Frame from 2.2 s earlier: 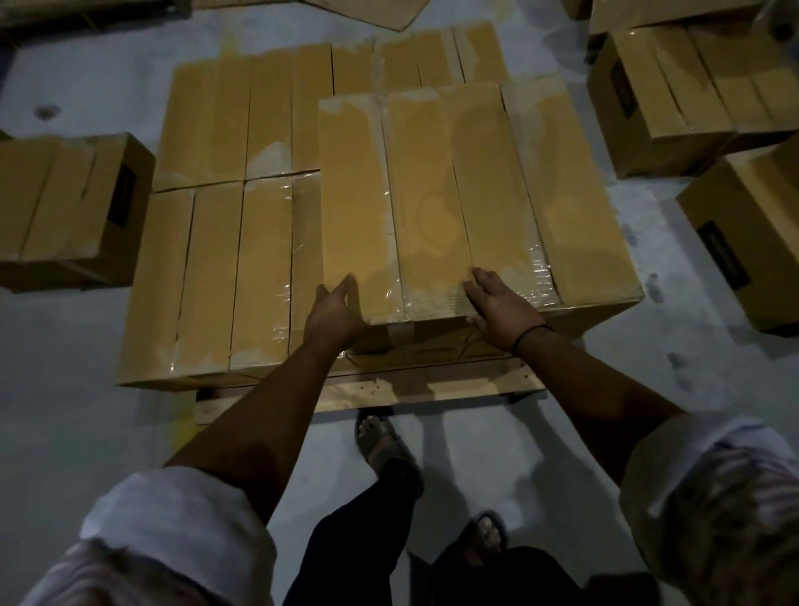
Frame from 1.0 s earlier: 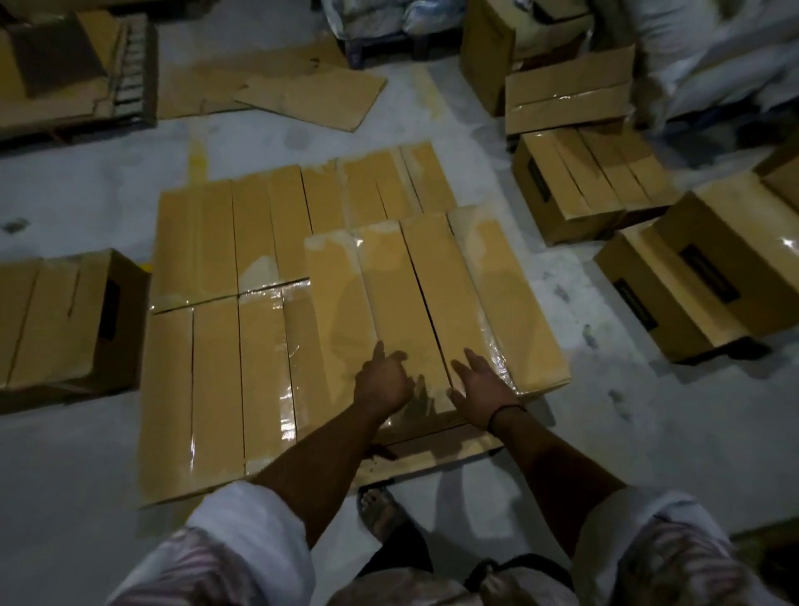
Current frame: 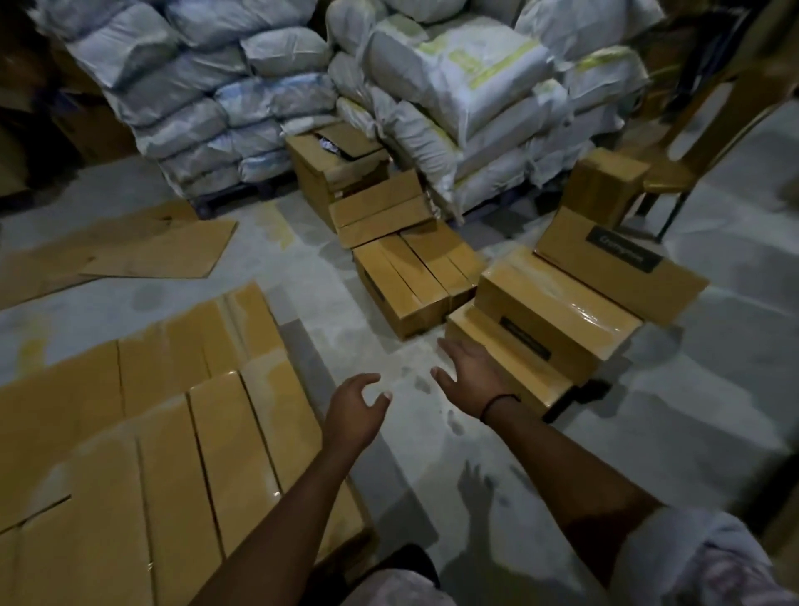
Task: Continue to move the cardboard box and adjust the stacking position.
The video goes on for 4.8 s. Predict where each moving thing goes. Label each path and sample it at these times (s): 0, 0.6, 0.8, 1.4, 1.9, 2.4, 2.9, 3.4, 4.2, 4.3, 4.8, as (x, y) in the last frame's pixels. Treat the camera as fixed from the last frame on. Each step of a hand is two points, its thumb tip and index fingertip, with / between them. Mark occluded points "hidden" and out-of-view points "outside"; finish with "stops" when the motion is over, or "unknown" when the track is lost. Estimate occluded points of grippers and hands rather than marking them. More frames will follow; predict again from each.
taped brown cardboard box: (381, 210) (381, 210) (381, 210) (381, 210) (381, 210) (379, 209) (392, 242) (383, 241) (286, 226) (268, 234) (205, 270)
left hand: (390, 391)/(380, 378) (395, 252)/(388, 248) (387, 216)/(380, 211) (357, 157)/(352, 156) (310, 145)/(310, 146) (330, 146)/(335, 147) (367, 194)/(373, 189) (362, 184)/(370, 178) (247, 134)/(268, 140) (225, 140)/(248, 146) (149, 170)/(185, 181)
right hand: (435, 368)/(442, 340) (430, 256)/(433, 243) (418, 221)/(425, 213) (381, 165)/(388, 165) (347, 160)/(354, 162) (358, 175)/(367, 183) (381, 212)/(387, 224) (369, 194)/(387, 199) (249, 141)/(255, 156) (225, 148)/(229, 164) (149, 187)/(147, 203)

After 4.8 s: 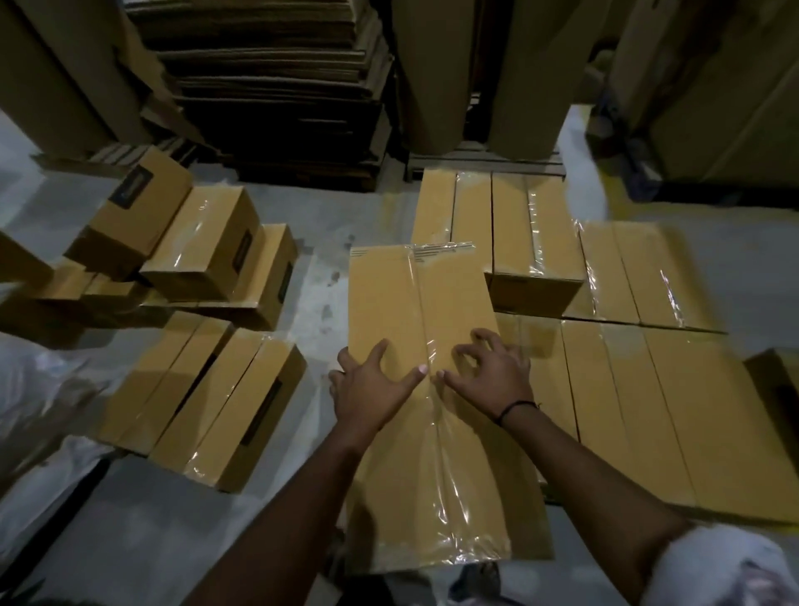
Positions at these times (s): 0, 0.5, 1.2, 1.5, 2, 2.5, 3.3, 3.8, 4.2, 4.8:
taped brown cardboard box: (433, 394) (432, 388) (439, 363) (438, 361) (439, 356) (444, 353) stops
left hand: (425, 364)/(384, 339) (422, 356)/(391, 328) (425, 345)/(410, 319) (415, 370)/(407, 339) (396, 442)/(394, 394) (399, 445)/(401, 400) (402, 448)/(403, 406) (400, 445)/(402, 405) (380, 440)/(377, 411) (259, 491)/(258, 478)
right hand: (440, 374)/(455, 351) (436, 360)/(450, 336) (462, 354)/(474, 328) (453, 374)/(460, 349) (448, 448)/(461, 408) (485, 460)/(470, 424) (480, 460)/(470, 428) (477, 455)/(471, 428) (438, 444)/(443, 420) (316, 446)/(328, 420)

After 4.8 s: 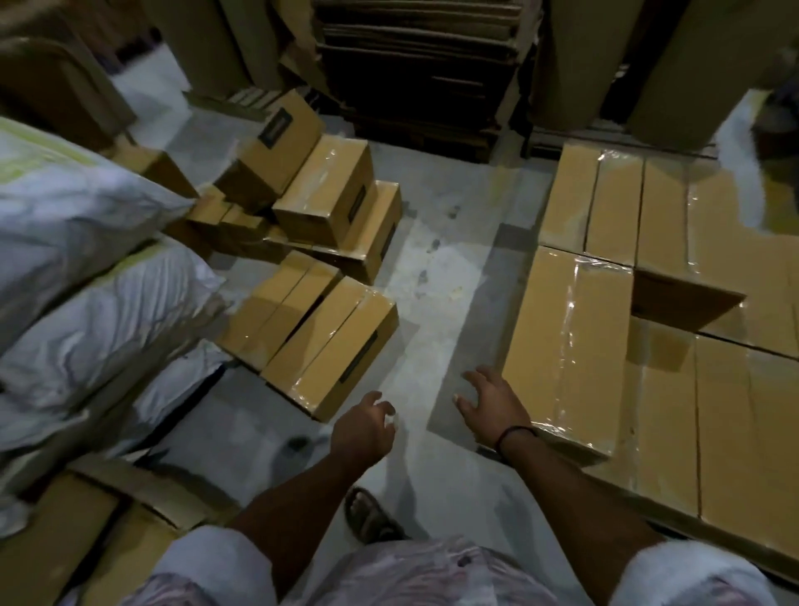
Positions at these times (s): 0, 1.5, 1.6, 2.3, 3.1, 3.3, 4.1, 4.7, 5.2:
taped brown cardboard box: (331, 346) (331, 346) (335, 334) (340, 340) (366, 266) (382, 263) (602, 399) (755, 420) (753, 386)
left hand: (397, 424)/(392, 413) (305, 320)/(306, 312) (307, 325)/(312, 312) (320, 329)/(323, 312) (341, 237)/(333, 224) (353, 237)/(342, 213) (642, 392)/(599, 330) outside/(757, 356) outside/(759, 333)
right hand: (456, 397)/(465, 376) (340, 336)/(356, 331) (339, 342)/(356, 336) (330, 345)/(354, 329) (357, 238)/(384, 224) (370, 234)/(403, 215) (632, 383)/(657, 361) outside (798, 361)/outside

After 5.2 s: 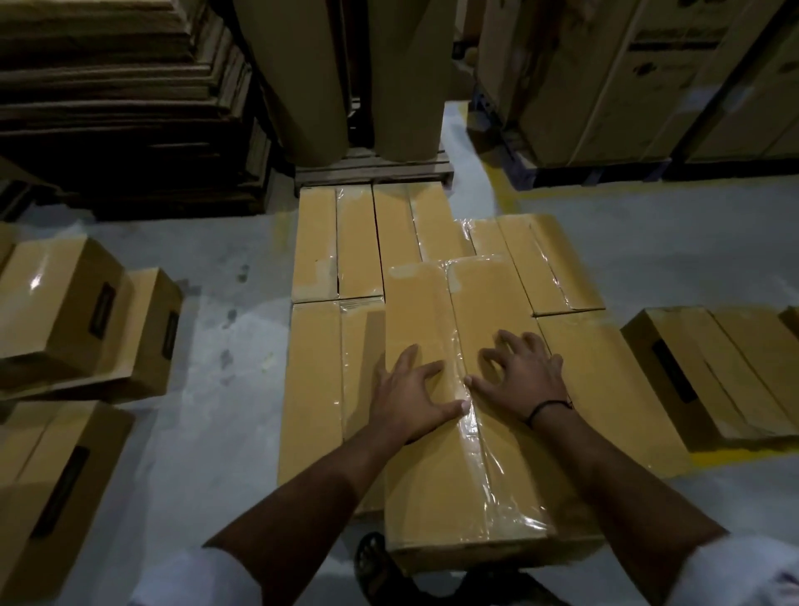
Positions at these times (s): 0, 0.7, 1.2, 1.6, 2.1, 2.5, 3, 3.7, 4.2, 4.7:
taped brown cardboard box: (467, 397) (474, 384) (460, 367) (450, 374) (445, 379) (446, 386) (451, 390) (456, 383) stops
left hand: (470, 405)/(439, 360) (470, 399)/(445, 370) (451, 397)/(432, 362) (439, 410)/(424, 377) (427, 488)/(422, 431) (419, 518)/(419, 451) (419, 505)/(416, 443) (413, 505)/(410, 442) (404, 521)/(387, 469) (366, 541)/(336, 514)
right hand: (467, 379)/(483, 355) (473, 381)/(478, 360) (465, 381)/(466, 357) (471, 400)/(461, 371) (474, 458)/(469, 415) (481, 507)/(486, 443) (487, 502)/(508, 436) (490, 496)/(501, 434) (485, 498)/(487, 457) (406, 511)/(391, 462)

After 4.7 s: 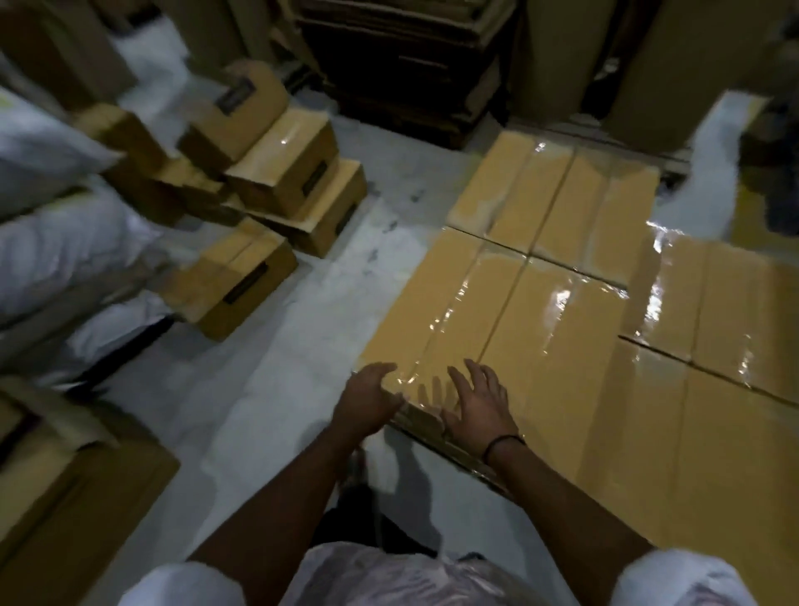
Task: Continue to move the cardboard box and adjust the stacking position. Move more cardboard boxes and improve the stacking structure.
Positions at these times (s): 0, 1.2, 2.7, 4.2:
taped brown cardboard box: (228, 275) (228, 275) (239, 273) (218, 221)
left hand: (402, 403)/(391, 374) (157, 302)/(156, 296) (193, 240)/(196, 239) (129, 145)/(140, 131)
right hand: (442, 405)/(451, 366) (176, 273)/(200, 257) (220, 248)/(236, 247) (146, 148)/(170, 142)

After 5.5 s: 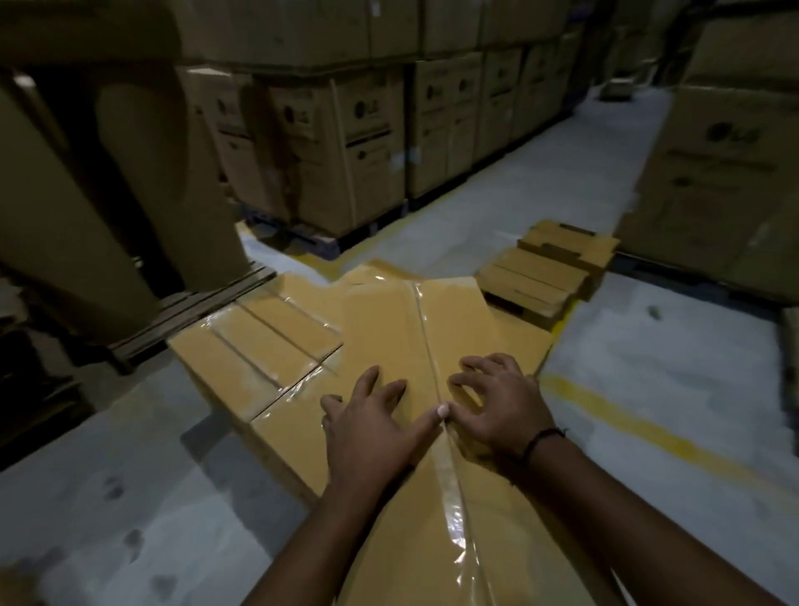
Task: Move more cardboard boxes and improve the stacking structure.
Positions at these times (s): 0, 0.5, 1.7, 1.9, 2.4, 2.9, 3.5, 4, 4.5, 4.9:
taped brown cardboard box: (443, 431) (533, 344) (531, 246) (516, 255) (494, 274) (479, 298) (464, 325) (465, 320) (471, 319) (472, 321)
left hand: (445, 406)/(404, 380) (537, 311)/(497, 299) (529, 231)/(502, 235) (513, 239)/(487, 247) (493, 264)/(469, 272) (482, 292)/(456, 299) (473, 332)/(445, 331) (517, 381)/(481, 348) (513, 389)/(486, 356) (511, 384)/(486, 359)
right hand: (445, 404)/(450, 377) (526, 316)/(528, 306) (519, 234)/(513, 229) (503, 246)/(496, 241) (491, 269)/(479, 267) (476, 294)/(465, 292) (474, 323)/(458, 319) (519, 341)/(496, 332) (538, 350)/(509, 333) (538, 354)/(511, 337)

